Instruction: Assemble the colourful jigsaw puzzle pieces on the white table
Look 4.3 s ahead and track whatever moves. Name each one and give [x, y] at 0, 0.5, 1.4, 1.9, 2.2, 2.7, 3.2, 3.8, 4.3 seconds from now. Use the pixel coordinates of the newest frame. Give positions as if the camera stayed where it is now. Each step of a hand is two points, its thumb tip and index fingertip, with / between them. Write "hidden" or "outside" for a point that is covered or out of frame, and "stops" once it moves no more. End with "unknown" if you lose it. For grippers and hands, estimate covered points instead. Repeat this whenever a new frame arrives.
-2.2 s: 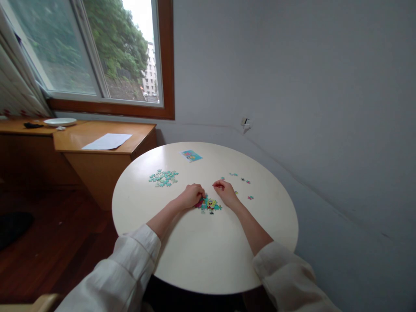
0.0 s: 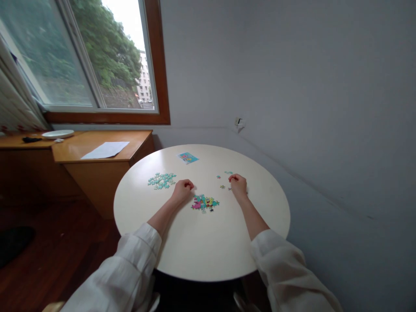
light teal puzzle piece: [227, 172] [227, 172] [227, 172] hidden hidden hidden hidden [226, 187] [227, 188]
teal and pink puzzle piece: [218, 177] [218, 177] [218, 177] [218, 177] [218, 177] [216, 180] [217, 188] [220, 185] [220, 185]
right hand: [232, 179]/[229, 180] [240, 179]/[236, 179] [240, 176]/[242, 172] [224, 176]/[227, 171] [222, 178]/[224, 173] [218, 183]/[218, 177] [223, 194]/[222, 186] [229, 190]/[223, 185] [228, 191]/[229, 188]

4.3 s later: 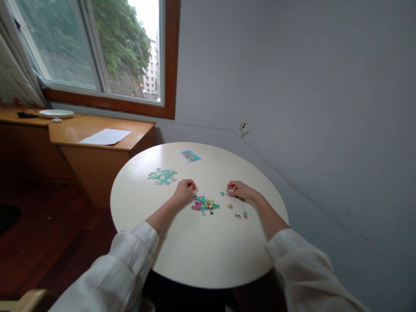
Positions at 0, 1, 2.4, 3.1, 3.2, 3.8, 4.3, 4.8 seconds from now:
pale pink puzzle piece: [197, 190] [197, 185] [198, 179] [201, 185] stops
light teal puzzle piece: [228, 192] [203, 178] [204, 181] [203, 183] stops
left hand: [190, 189]/[196, 191] [193, 183]/[197, 183] [198, 182]/[197, 184] [200, 186]/[199, 188] stops
right hand: [228, 195]/[228, 191] [202, 180]/[206, 181] [204, 181]/[203, 182] [204, 183]/[201, 179] [204, 183]/[201, 179] [205, 182]/[203, 181] [204, 182]/[204, 185] [204, 182]/[203, 185]

